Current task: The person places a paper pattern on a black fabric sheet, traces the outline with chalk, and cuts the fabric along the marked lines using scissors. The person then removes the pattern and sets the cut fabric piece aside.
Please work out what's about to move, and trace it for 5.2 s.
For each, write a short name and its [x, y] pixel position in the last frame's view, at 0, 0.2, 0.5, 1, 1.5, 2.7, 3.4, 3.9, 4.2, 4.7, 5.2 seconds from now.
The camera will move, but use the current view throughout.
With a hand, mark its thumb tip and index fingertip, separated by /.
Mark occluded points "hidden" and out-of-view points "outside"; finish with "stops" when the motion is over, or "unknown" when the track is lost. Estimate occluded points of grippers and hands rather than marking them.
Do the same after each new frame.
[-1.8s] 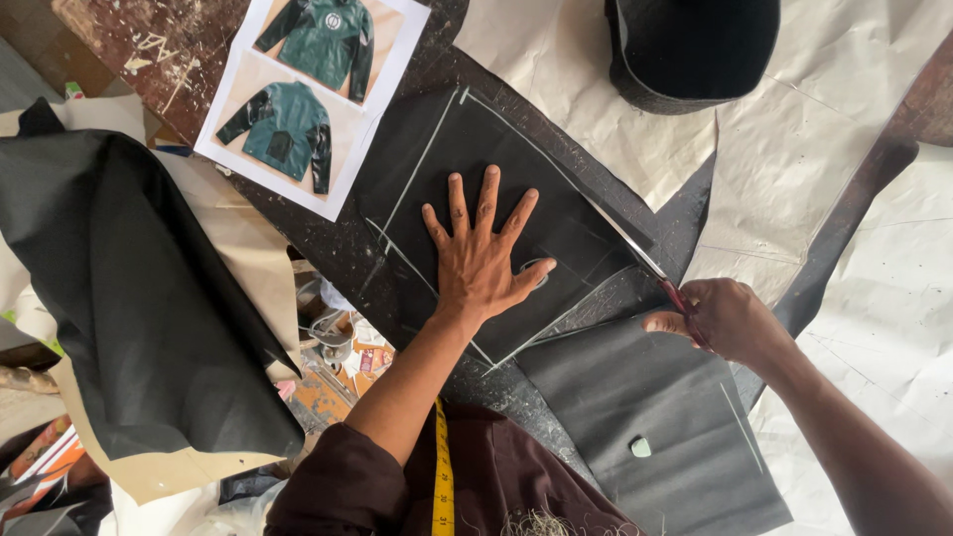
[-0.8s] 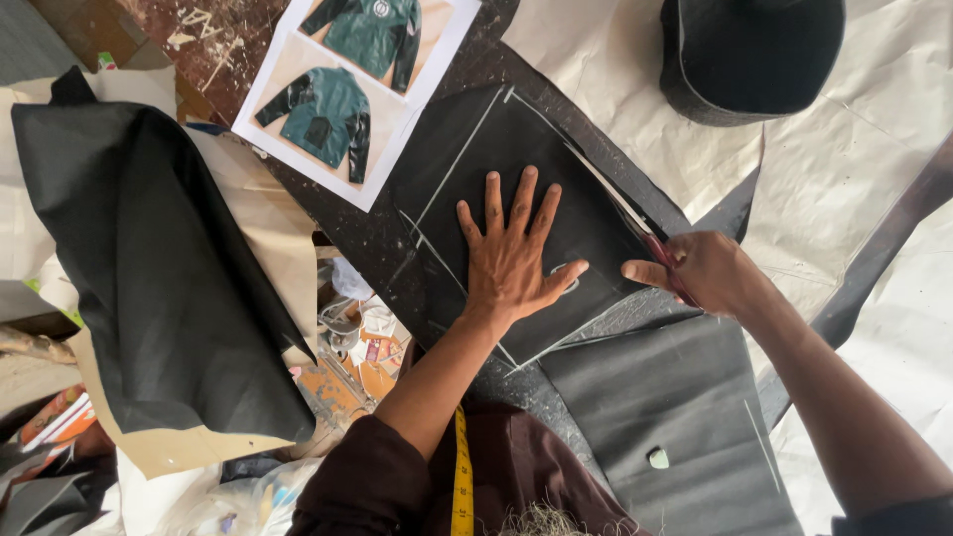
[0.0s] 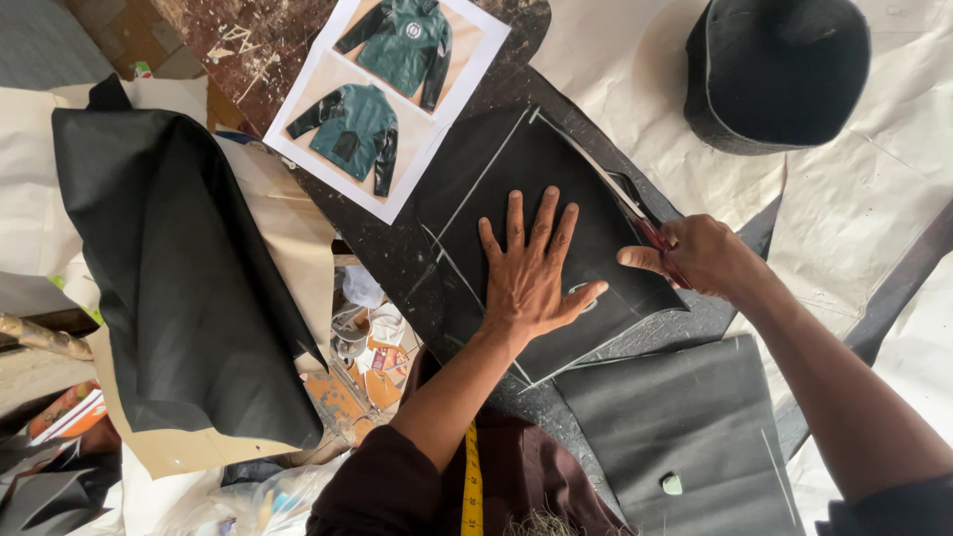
red-handled scissors: [640, 223] [644, 220] [619, 198] [623, 191] [636, 205] [580, 452] [568, 431] [557, 417] [554, 407] [542, 392] [536, 385]
black fabric piece marked B: [543, 241] [543, 241] [546, 245] [550, 245] [546, 252] [571, 258] [560, 248] [555, 243] stops
left hand: [603, 284]/[570, 203] [601, 283]/[568, 204] [603, 286]/[568, 206] [602, 285]/[568, 205] [598, 283]/[569, 204] [498, 259]/[538, 226] [493, 250]/[539, 217] [480, 262]/[540, 216] [462, 272]/[543, 213] [476, 250]/[539, 218] [485, 224]/[542, 213]
right hand: [623, 260]/[673, 269] [627, 264]/[676, 270] [604, 238]/[657, 244] [599, 228]/[645, 226] [615, 249]/[663, 259] [585, 484]/[595, 501] [557, 479]/[583, 480] [554, 454]/[577, 467] [541, 448]/[566, 457] [535, 427]/[559, 445] [522, 419]/[554, 433]

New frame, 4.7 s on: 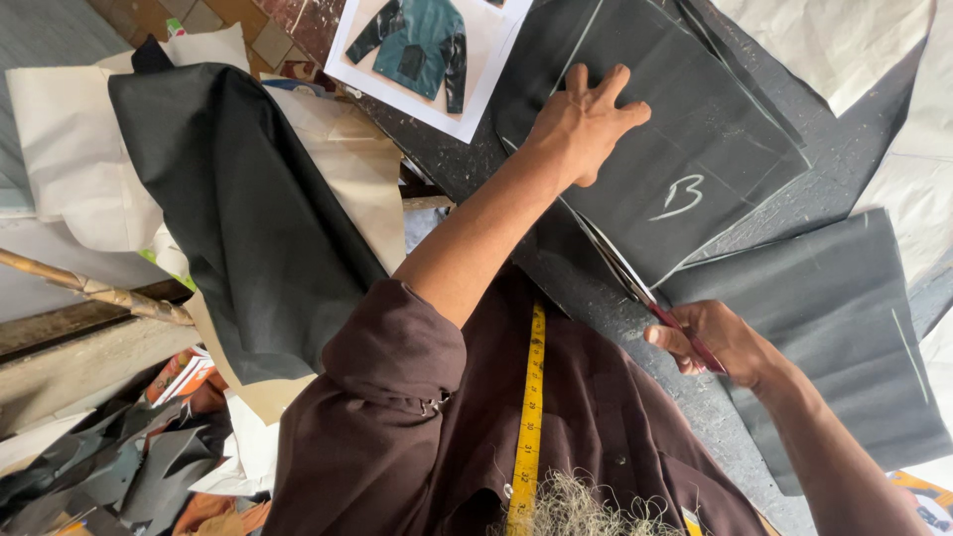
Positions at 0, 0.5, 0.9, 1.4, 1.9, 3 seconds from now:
red-handled scissors: [649, 302] [644, 296] [623, 270] [608, 245] [598, 234] [486, 237]
left hand: [566, 162]/[635, 115] [573, 132]/[637, 110] [576, 129]/[635, 118] [577, 128]/[637, 118] [579, 128]/[637, 117] [588, 106]/[633, 111]
right hand: [649, 337]/[672, 353] [634, 330]/[666, 342] [617, 305]/[649, 318] [605, 277]/[632, 295] [588, 268]/[623, 286] [479, 257]/[459, 287]

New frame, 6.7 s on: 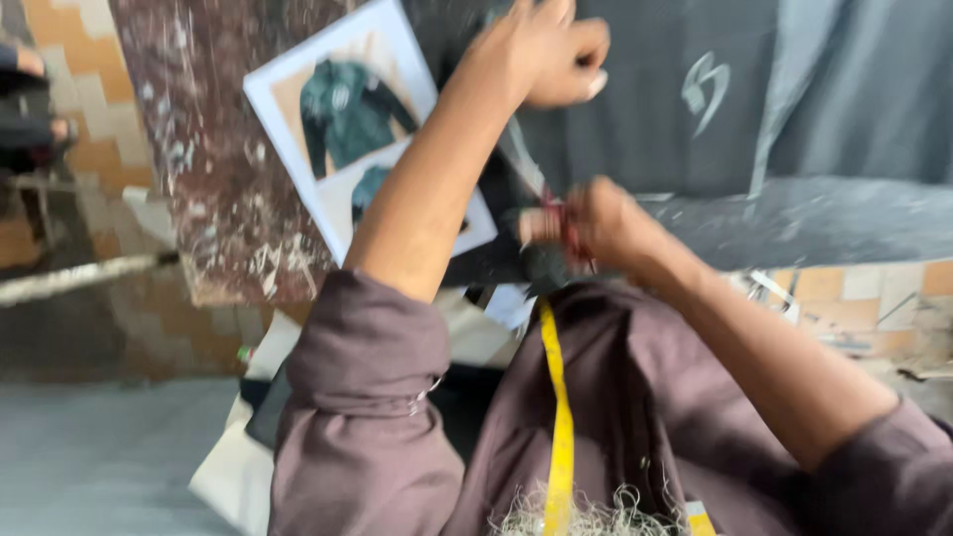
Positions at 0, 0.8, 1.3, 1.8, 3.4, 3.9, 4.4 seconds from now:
red-handled scissors: [542, 197] [884, 185] hidden hidden hidden hidden hidden
black fabric piece marked B: [655, 89] [694, 98] outside outside outside outside hidden
folded black fabric rectangle: [871, 89] [871, 89] [871, 89] [871, 89] [910, 76] [724, 96] [717, 97]
left hand: [587, 83]/[590, 57] [564, 55]/[539, 39] outside outside [831, 123]/[815, 82] [596, 174]/[562, 151] [599, 211]/[591, 210]
right hand: [532, 229]/[580, 245] [855, 232]/[881, 239] unknown

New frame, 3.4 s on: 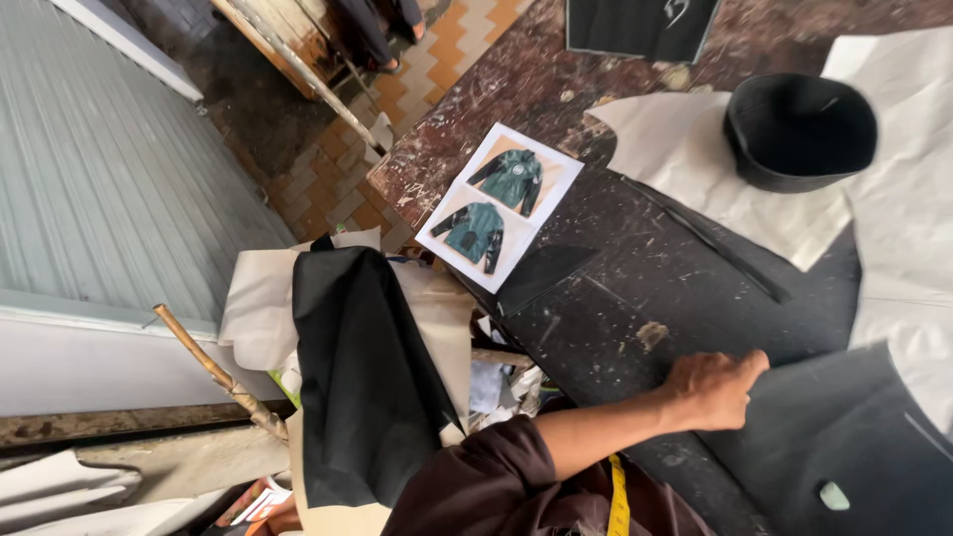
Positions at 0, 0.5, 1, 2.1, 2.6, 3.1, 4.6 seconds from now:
folded black fabric rectangle: [834, 454] [723, 365] [701, 336] [675, 335] [694, 334] [676, 332] [693, 331]
pale green tailor's chalk: [834, 496] [834, 496] [834, 496] hidden [829, 453] hidden [831, 481]
left hand: [740, 401]/[749, 370] [597, 297]/[592, 270] [574, 303]/[572, 298] [595, 333]/[592, 333] [561, 306]/[558, 304] [598, 331]/[595, 328] [569, 316]/[569, 313]

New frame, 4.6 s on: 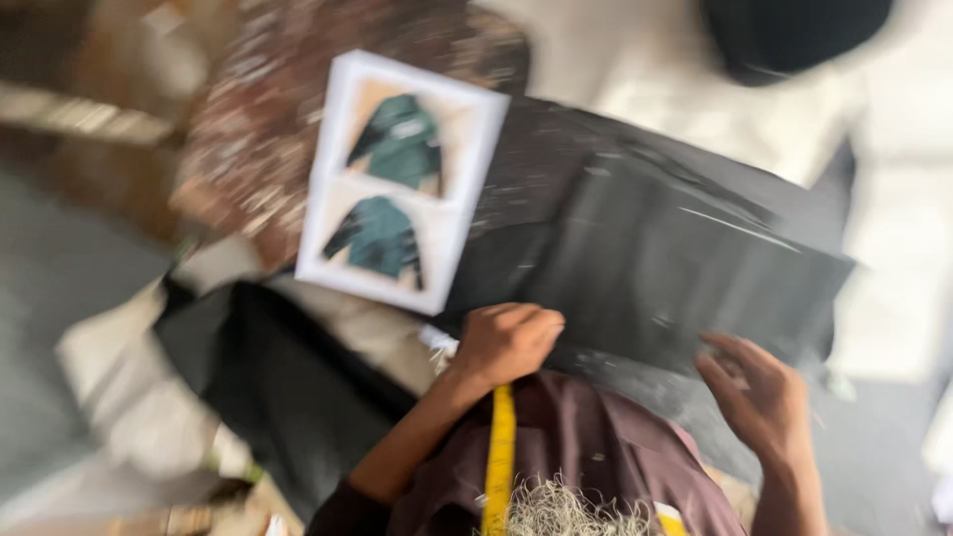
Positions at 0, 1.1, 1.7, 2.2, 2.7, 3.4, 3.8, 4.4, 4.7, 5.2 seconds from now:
folded black fabric rectangle: [685, 275] [702, 272] [721, 366] stops
long tapered paper pattern: [901, 223] hidden hidden outside outside [823, 360] [766, 336] [780, 325] [779, 317] [745, 316]
left hand: [557, 326]/[555, 325] [674, 310]/[671, 308] [511, 312]/[510, 314] [552, 323]/[552, 320] [718, 313]/[707, 304] [618, 284]/[596, 239] [562, 301]/[537, 270] [553, 290]/[544, 273] [556, 292]/[546, 274] [545, 290]/[537, 271]

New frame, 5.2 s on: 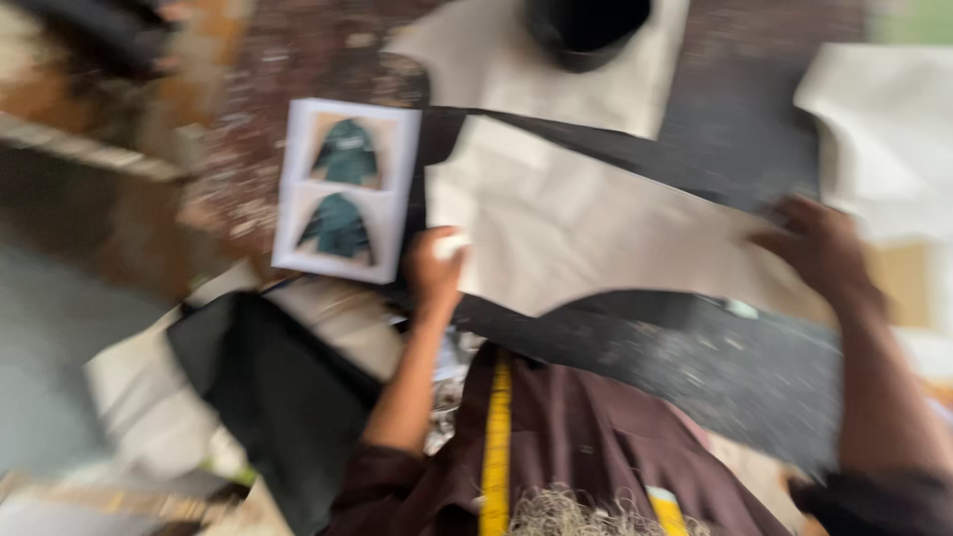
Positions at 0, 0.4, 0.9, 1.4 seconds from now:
long tapered paper pattern: [610, 231] [604, 224] [604, 229] [555, 209]
left hand: [467, 247]/[456, 230] [464, 247]/[454, 230] [466, 249]/[456, 231] [404, 215]/[398, 197]
right hand: [756, 244]/[781, 220] [739, 261]/[762, 243] [748, 260]/[775, 247] [710, 230]/[714, 215]

